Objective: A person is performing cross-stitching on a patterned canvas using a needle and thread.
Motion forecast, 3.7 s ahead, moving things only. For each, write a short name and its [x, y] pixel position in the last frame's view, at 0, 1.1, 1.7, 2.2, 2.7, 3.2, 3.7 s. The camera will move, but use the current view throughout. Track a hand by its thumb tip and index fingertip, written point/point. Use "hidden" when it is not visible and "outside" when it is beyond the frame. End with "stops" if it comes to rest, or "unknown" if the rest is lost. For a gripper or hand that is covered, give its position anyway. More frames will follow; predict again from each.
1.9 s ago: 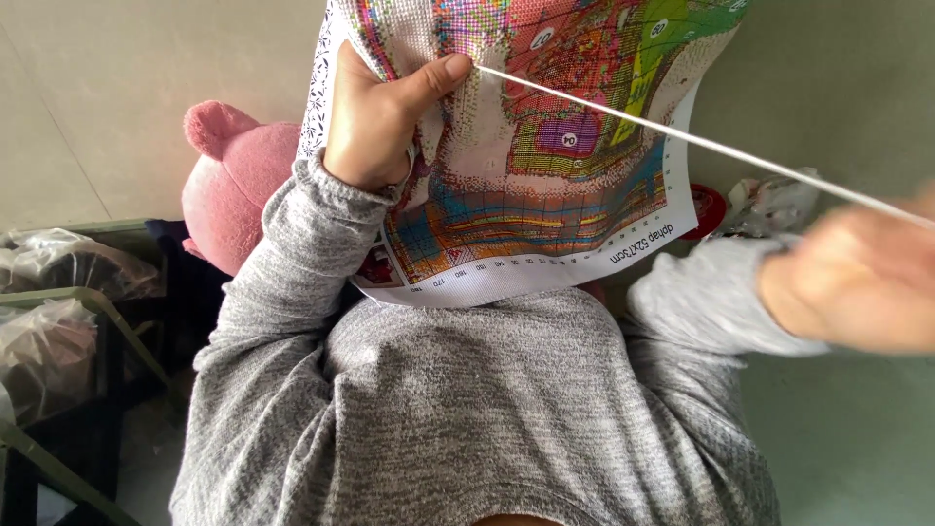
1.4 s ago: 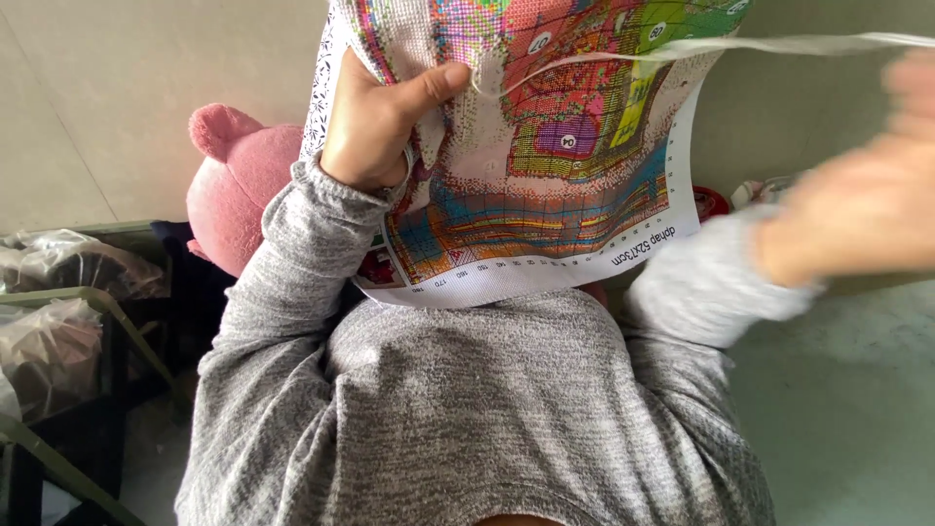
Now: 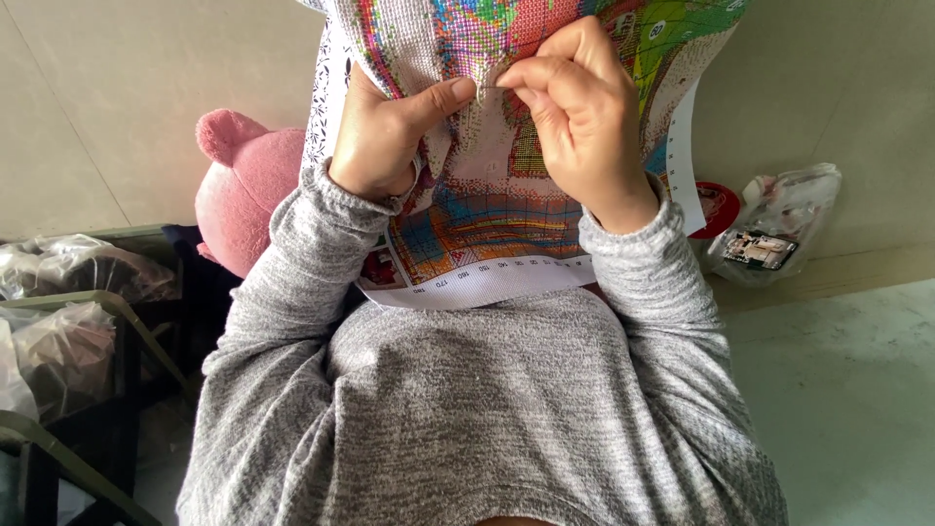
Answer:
patterned cross-stitch canvas: [519, 153] [517, 154] [491, 174] [532, 150] [535, 147] [513, 156] [517, 155]
needle with white thread: [497, 82] [512, 82] [473, 85] [634, 121] [644, 132] [489, 85] [493, 89]
right hand: [519, 73]/[504, 76] [550, 91]/[535, 65] [481, 102]/[478, 84] [868, 219]/[863, 197] [899, 235]/[769, 143] [519, 94]/[503, 70] [524, 77]/[510, 80]

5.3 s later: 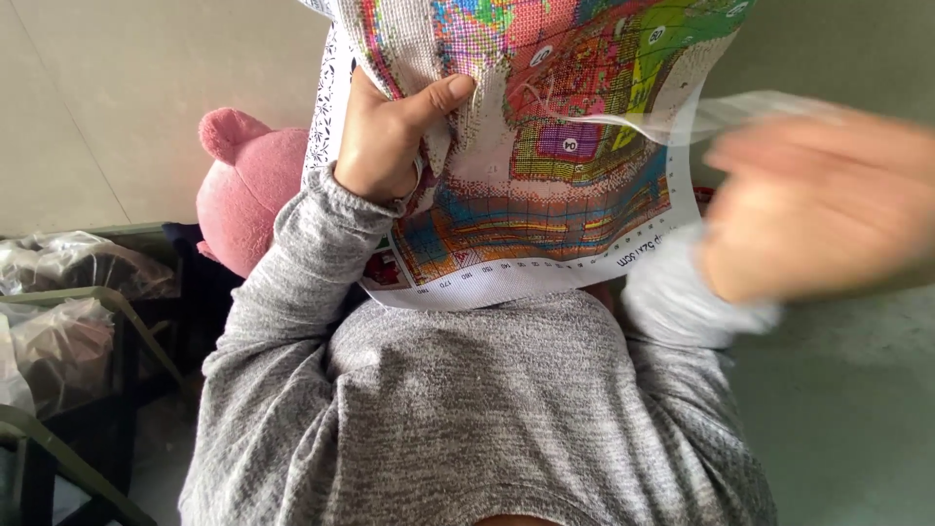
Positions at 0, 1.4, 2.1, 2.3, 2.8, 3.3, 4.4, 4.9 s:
needle with white thread: [643, 124] [496, 89] [496, 88] [495, 88] [495, 89] [495, 90] [658, 72] [619, 51]
right hand: [792, 132]/[730, 132] [510, 82]/[508, 84] [516, 77]/[506, 80] [515, 78]/[508, 80] [515, 80]/[510, 83] [515, 79]/[507, 81] [906, 92]/[902, 68] [932, 99]/[823, 41]

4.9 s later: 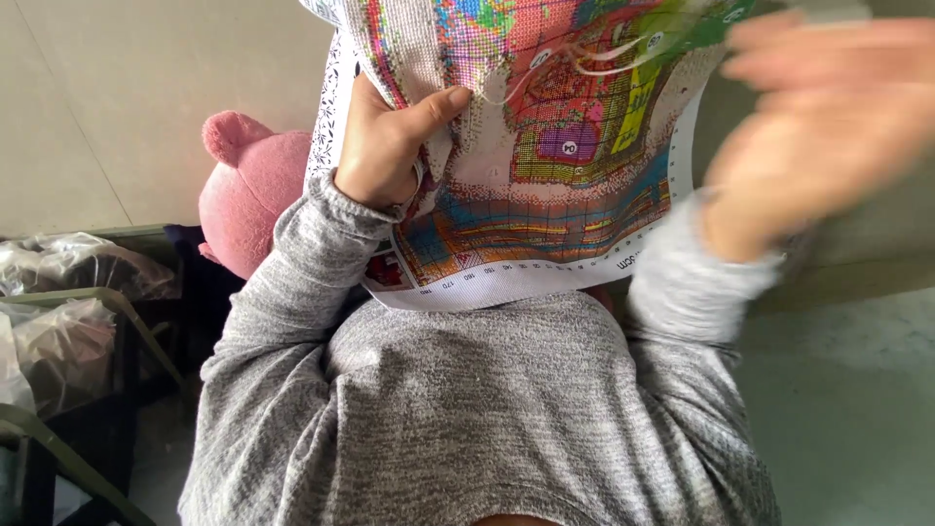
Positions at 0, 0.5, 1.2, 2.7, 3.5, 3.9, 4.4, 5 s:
needle with white thread: [621, 58] [491, 92] [495, 91] hidden [487, 89] [489, 89] [492, 92] [496, 93]
left hand: [467, 93]/[445, 50] [474, 100]/[467, 62] [479, 92]/[470, 61] [462, 86]/[450, 48] [473, 93]/[459, 51] [473, 95]/[462, 55] [475, 91]/[465, 59] [479, 94]/[465, 51]
right hand: [925, 106]/[819, 50] [516, 101]/[505, 81] [522, 78]/[510, 85] unknown

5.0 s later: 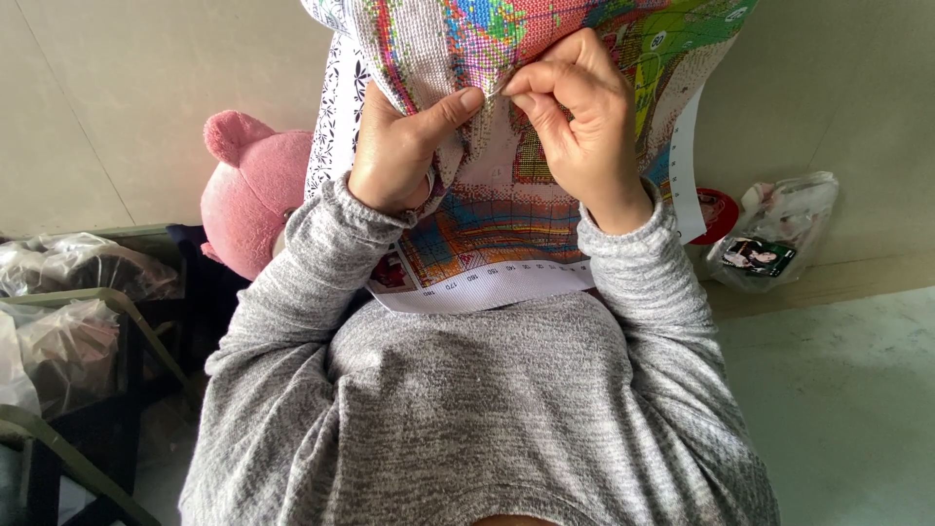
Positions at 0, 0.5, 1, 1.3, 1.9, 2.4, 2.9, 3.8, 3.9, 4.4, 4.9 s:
patterned cross-stitch canvas: [523, 158] [501, 177] [537, 154] [527, 159] [514, 161] [525, 155] [503, 162] [532, 153] [533, 154] [507, 174] [535, 154]
needle with white thread: [500, 94] [502, 102] [682, 174] [512, 95] [495, 88] [505, 88] [490, 90] [516, 81] [517, 83] [501, 95] [547, 113]
right hand: [518, 81]/[512, 85] [492, 118]/[513, 160] outside/[933, 350] [532, 90]/[528, 90] [519, 95]/[506, 82] [521, 77]/[512, 84] [503, 95]/[499, 84] [628, 95]/[624, 91] [559, 117]/[573, 100] [496, 132]/[511, 141] [604, 132]/[612, 136]

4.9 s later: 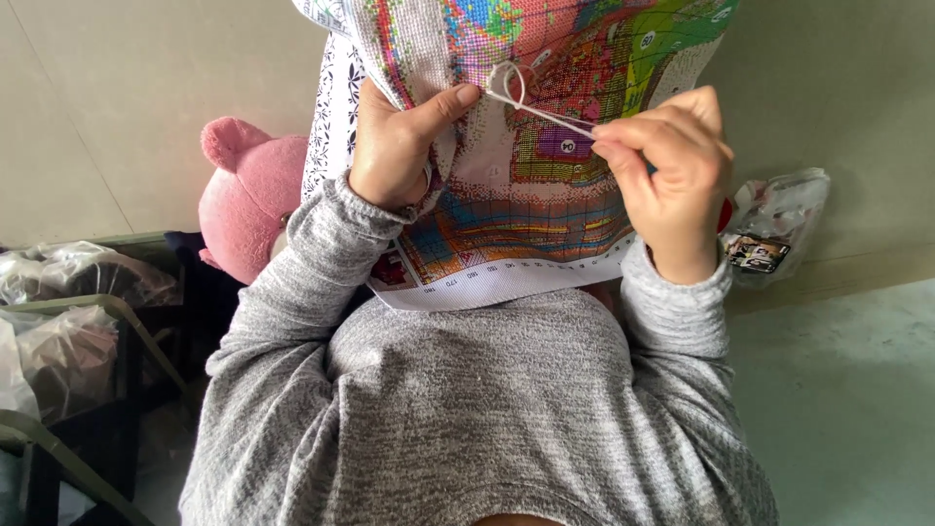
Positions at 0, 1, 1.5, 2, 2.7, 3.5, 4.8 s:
patterned cross-stitch canvas: [526, 153] [526, 152] [525, 152] [528, 153] [548, 174] [548, 174] [489, 168]
needle with white thread: [538, 113] [553, 90] [548, 91] [535, 77] [541, 88] [529, 90] [425, 28]
left hand: [477, 91]/[464, 56] [463, 83]/[450, 47] [483, 93]/[445, 29] [380, 55]/[365, 5] [535, 118]/[540, 117] [560, 122]/[553, 104] outside
right hand: [593, 131]/[602, 134] [657, 85]/[652, 84] [661, 99]/[655, 91] [650, 56]/[642, 54] [616, 51]/[606, 60] [584, 99]/[576, 112] [475, 99]/[489, 55]

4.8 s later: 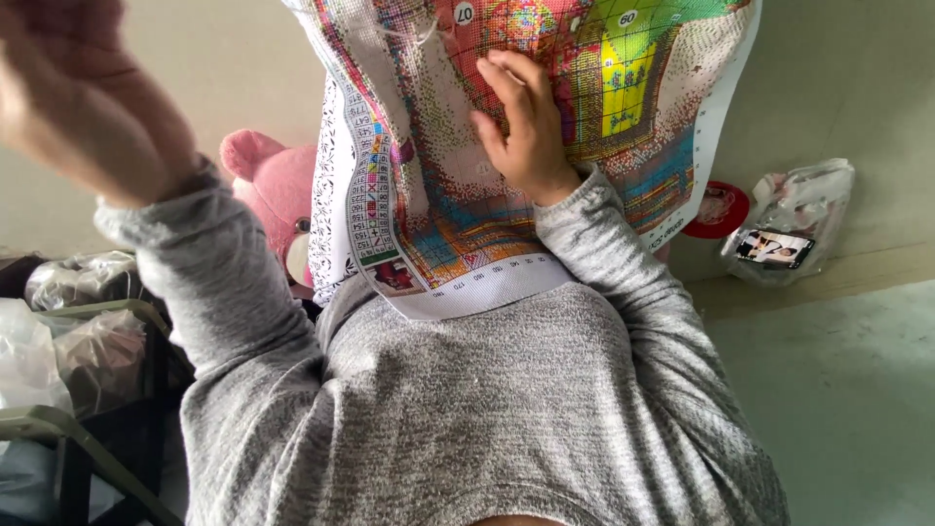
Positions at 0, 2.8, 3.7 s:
patterned cross-stitch canvas: [489, 168] [519, 157] [499, 158]
needle with white thread: [421, 35] [667, 227] [482, 99]
left hand: outside [462, 91]/[453, 67] [456, 95]/[454, 59]
right hand: [474, 102]/[485, 59] [910, 274]/[923, 272] [512, 110]/[493, 90]

